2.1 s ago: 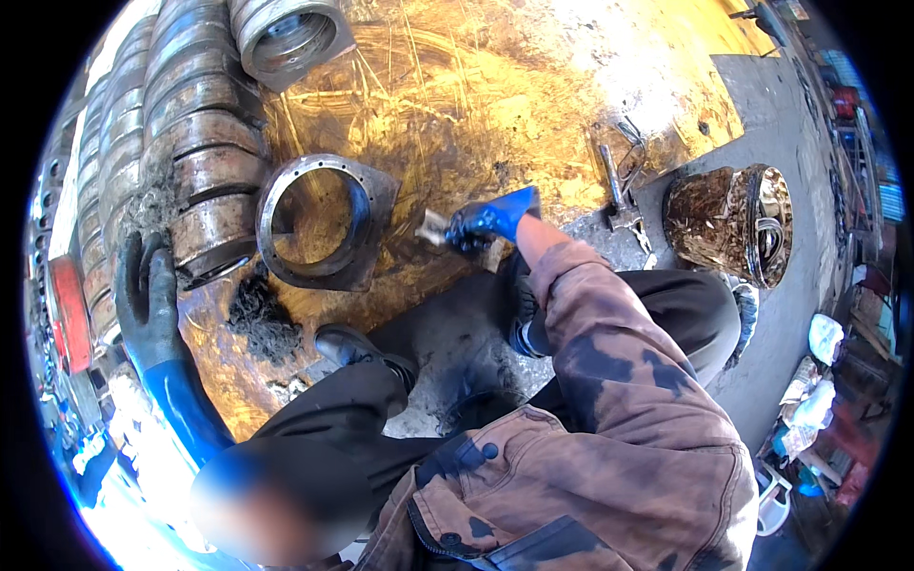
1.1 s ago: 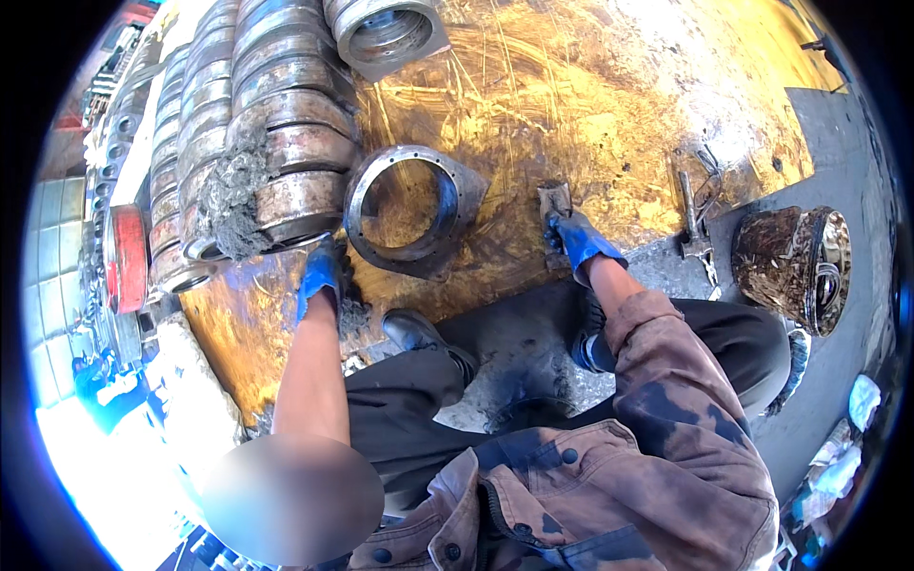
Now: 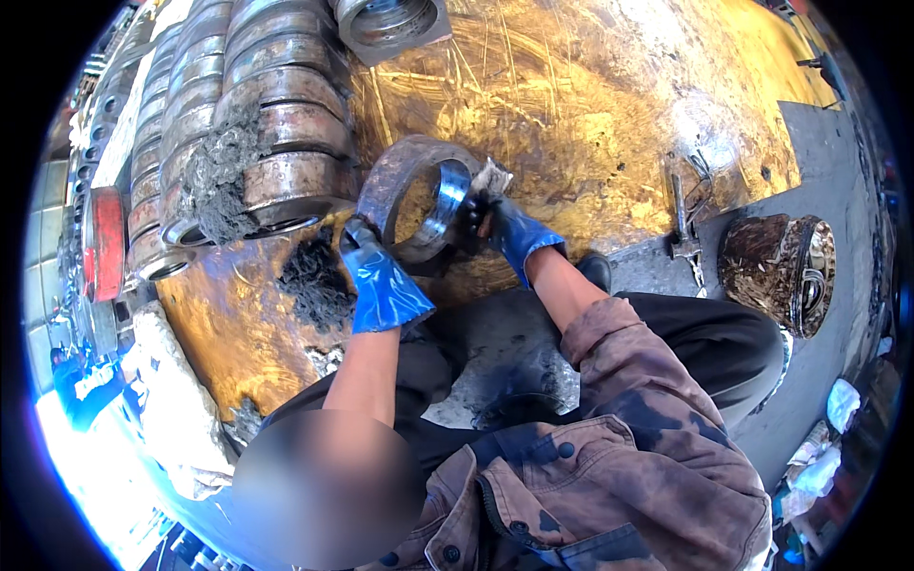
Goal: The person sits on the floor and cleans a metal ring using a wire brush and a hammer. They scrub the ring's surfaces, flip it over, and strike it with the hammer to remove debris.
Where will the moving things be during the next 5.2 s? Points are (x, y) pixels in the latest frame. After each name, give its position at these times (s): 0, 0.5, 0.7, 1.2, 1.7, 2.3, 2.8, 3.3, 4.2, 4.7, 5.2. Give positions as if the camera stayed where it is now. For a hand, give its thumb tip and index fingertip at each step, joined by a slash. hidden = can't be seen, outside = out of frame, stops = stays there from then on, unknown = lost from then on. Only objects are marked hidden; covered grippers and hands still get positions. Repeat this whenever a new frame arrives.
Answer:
metal ring housing with bolt holes: (416, 200) (448, 210) (450, 210) (440, 229) (451, 212) (467, 201) (460, 204) (459, 206) (467, 199) (456, 213) (465, 197)
flat rectangular steel trowel: (486, 194) (513, 193) (528, 192) (542, 181) (511, 229) (544, 229) (517, 223) (524, 221) (523, 206) (532, 218) (534, 181)
left hand: (355, 218)/(368, 214) (403, 242)/(383, 234) (409, 239)/(390, 232) (440, 276)/(435, 273) (420, 249)/(448, 236) (424, 244)/(449, 225) (425, 238)/(453, 225) (420, 235)/(442, 222) (432, 231)/(452, 223) (435, 230)/(448, 215) (435, 230)/(439, 217)
right hand: (481, 192)/(474, 200) (505, 193)/(502, 198) (523, 183)/(518, 191) (535, 201)/(529, 186) (520, 259)/(514, 234) (536, 275)/(526, 243) (533, 280)/(519, 243) (544, 268)/(532, 236) (520, 240)/(510, 215) (547, 205)/(530, 197) (527, 184)/(513, 171)

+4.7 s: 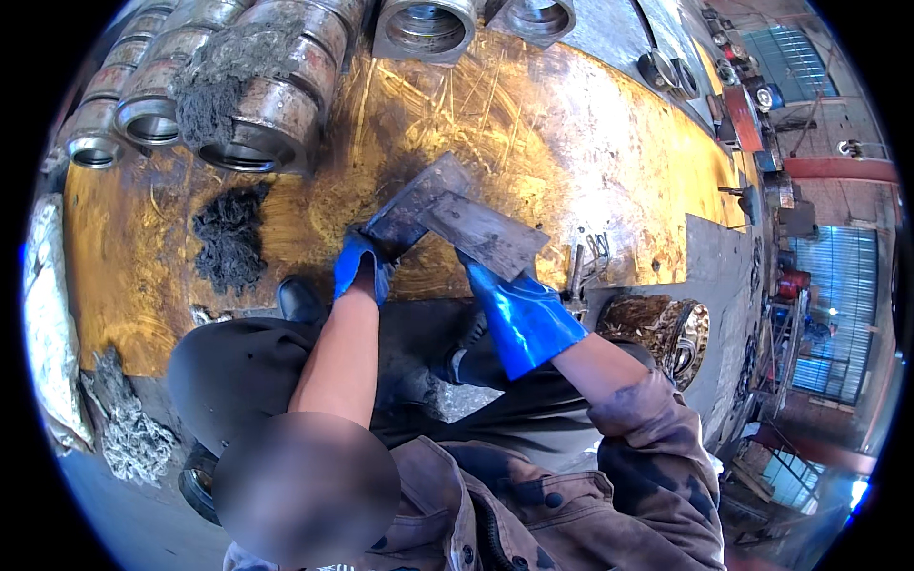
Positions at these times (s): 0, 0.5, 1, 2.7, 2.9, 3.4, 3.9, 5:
metal ring housing with bolt holes: (416, 207) (424, 197) (420, 200) (431, 195) stops
flat rectangular steel trowel: (486, 234) (499, 204) (500, 221) (444, 225) (458, 241) (472, 246) (483, 229) (497, 202)
left hand: (386, 216)/(403, 207) (382, 217)/(390, 207) (388, 223)/(396, 214) (373, 214)/(395, 212) (372, 212)/(396, 211) (370, 216)/(395, 210) (363, 228)/(389, 227) (400, 188)/(392, 188)
right hand: (503, 227)/(490, 216) (494, 204)/(484, 190) (474, 228)/(469, 211) (449, 263)/(448, 244) (448, 258)/(450, 241) (455, 267)/(458, 244) (468, 241)/(471, 220) (474, 189)/(471, 190)

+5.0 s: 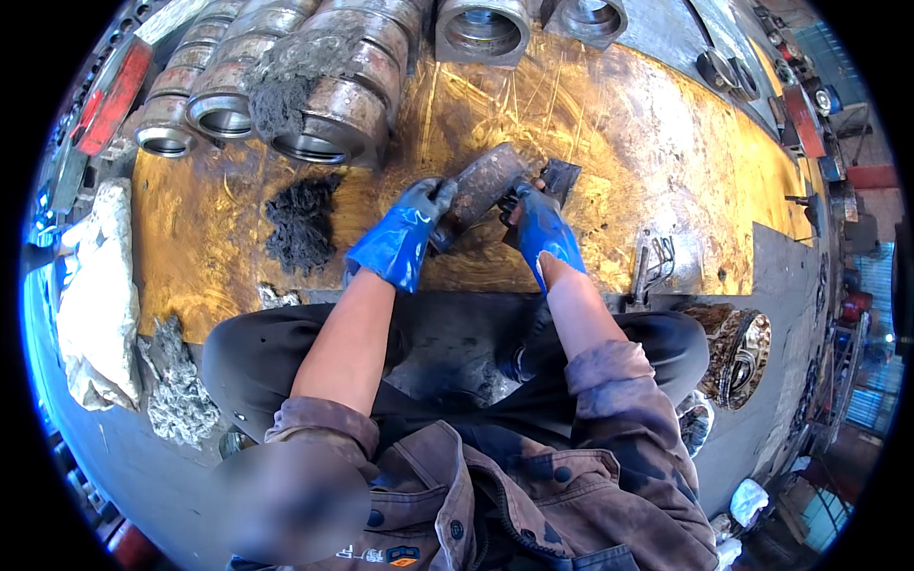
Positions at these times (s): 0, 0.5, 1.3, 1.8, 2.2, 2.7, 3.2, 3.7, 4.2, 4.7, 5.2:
metal ring housing with bolt holes: (478, 193) (455, 193) (436, 220) (470, 190) (463, 172) (461, 169) (473, 170) (473, 166) (461, 160) (463, 162) (473, 163)
flat rectangular steel trowel: (546, 197) (505, 156) (470, 260) (513, 224) (524, 205) (521, 183) (525, 177) (525, 167) (514, 177) (509, 164) (526, 177)
left hand: (451, 184)/(445, 184) (440, 205)/(446, 206) (410, 207)/(463, 171) (449, 204)/(464, 143) (456, 186)/(447, 126) (447, 183)/(446, 126) (455, 182)/(459, 127) (455, 180)/(454, 126) (445, 178)/(447, 126) (454, 178)/(454, 123) (467, 174)/(459, 121)
right hand: (523, 184)/(520, 186) (474, 166)/(482, 160) (445, 256)/(451, 256) (490, 209)/(487, 209) (507, 201)/(501, 203) (506, 185)/(503, 180) (515, 191)/(511, 189) (515, 199)/(513, 203) (495, 191)/(492, 182) (495, 187)/(492, 176) (503, 181)/(501, 171)

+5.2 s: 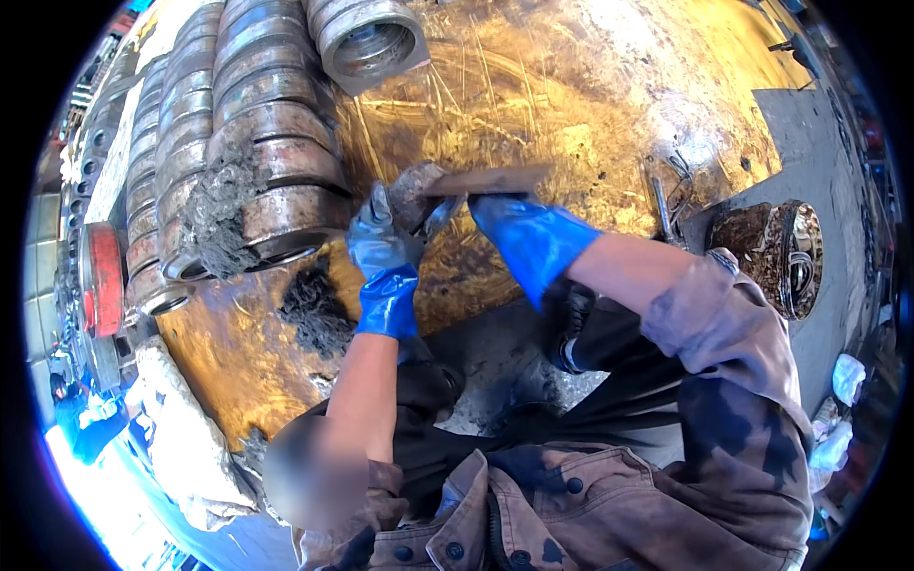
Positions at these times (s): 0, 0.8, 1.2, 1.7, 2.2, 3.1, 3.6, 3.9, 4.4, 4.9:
flat rectangular steel trowel: (486, 181) (481, 193) (468, 186) (461, 167) (458, 215) (446, 237) (474, 224) (473, 222) (462, 189) (578, 115)
left hand: (424, 214)/(380, 177) (414, 220)/(369, 180) (409, 226)/(357, 198) (408, 225)/(362, 197) (399, 232)/(357, 203) (400, 229)/(355, 205) (412, 229)/(362, 198) (408, 227)/(361, 199) (413, 228)/(366, 199) (418, 230)/(359, 202)
right hand: (464, 200)/(458, 188) (471, 221)/(464, 205) (455, 215)/(447, 199) (448, 207)/(440, 192) (444, 241)/(436, 221) (442, 266)/(432, 243) (470, 240)/(461, 232) (460, 246)/(455, 227) (455, 230)/(454, 218) (563, 128)/(562, 120)

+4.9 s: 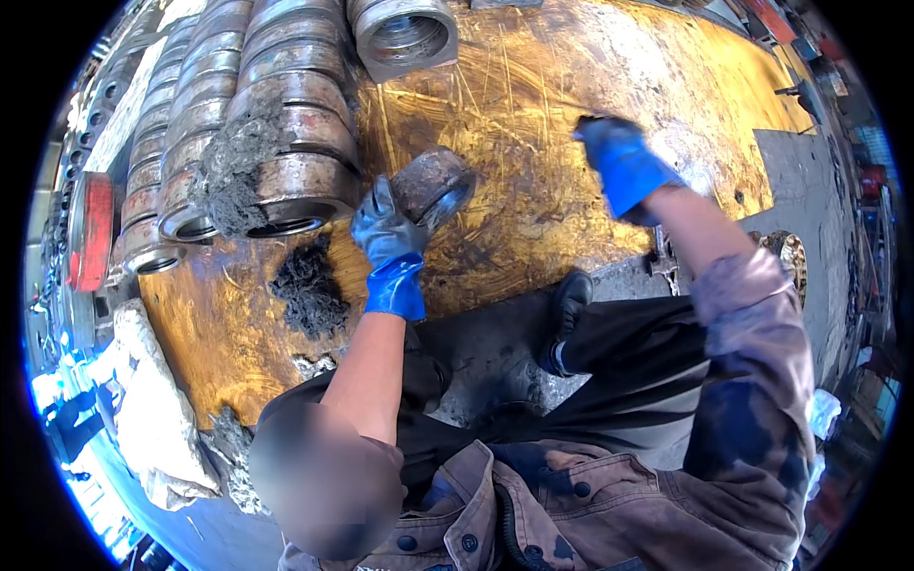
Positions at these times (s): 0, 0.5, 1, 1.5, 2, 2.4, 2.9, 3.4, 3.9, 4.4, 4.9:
metal ring housing with bolt holes: (431, 193) (430, 196) (401, 199) (385, 206) (426, 198) (422, 208) (422, 208) (422, 208) (422, 208) (430, 194) (440, 187)
flat rectangular steel trowel: (600, 130) (604, 243) (599, 324) (599, 324) hidden hidden hidden hidden hidden hidden hidden
long T-handled steel scraper: hidden (682, 333) (682, 333) (682, 333) (675, 335) (733, 290) (830, 182) (503, 235) (512, 287) (536, 212) (476, 150)
left hand: (435, 213)/(383, 175) (419, 209)/(388, 169) (380, 217)/(351, 173) (366, 220)/(332, 182) (431, 237)/(399, 198) (511, 288)/(490, 242) (500, 264)/(453, 227) (525, 249)/(563, 223) (483, 196)/(532, 197) (369, 185)/(370, 180) (392, 185)/(389, 187)
right hand: (586, 139)/(585, 132) (651, 300)/(648, 295) (646, 293)/(646, 296) (639, 366)/(649, 352) (623, 359)/(632, 353) (669, 348)/(669, 346) (820, 237)/(810, 219) (575, 229)/(556, 218) (590, 292)/(569, 288) (575, 226)/(560, 205) (514, 153)/(502, 144)

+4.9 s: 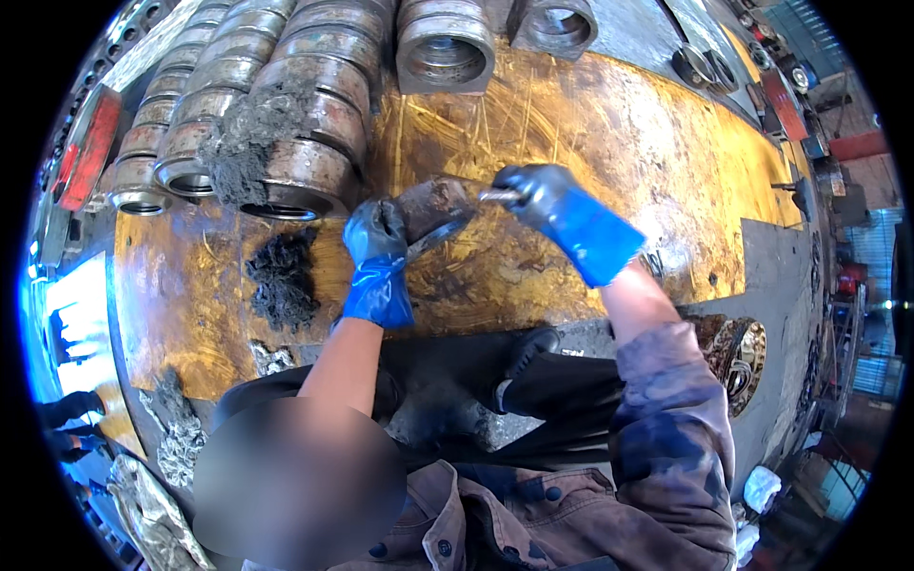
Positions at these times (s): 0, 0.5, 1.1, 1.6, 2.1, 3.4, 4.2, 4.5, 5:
long T-handled steel scraper: (486, 193) (502, 194) (473, 230) (460, 214) (477, 209) (429, 224) (401, 239) (408, 257) (394, 242)
left hand: (389, 202)/(384, 202) (388, 206)/(385, 201) (386, 201)/(386, 203) (376, 212)/(375, 215) (376, 211)/(375, 216) (377, 205)/(379, 203) (373, 209)/(376, 207) (369, 212)/(376, 214) (366, 215)/(374, 218)
right hand: (514, 201)/(505, 190) (549, 212)/(541, 203) (525, 242)/(521, 233) (509, 225)/(502, 214) (529, 233)/(531, 222) (476, 224)/(480, 219) (442, 240)/(441, 236) (462, 261)/(465, 258) (452, 260)/(448, 253)

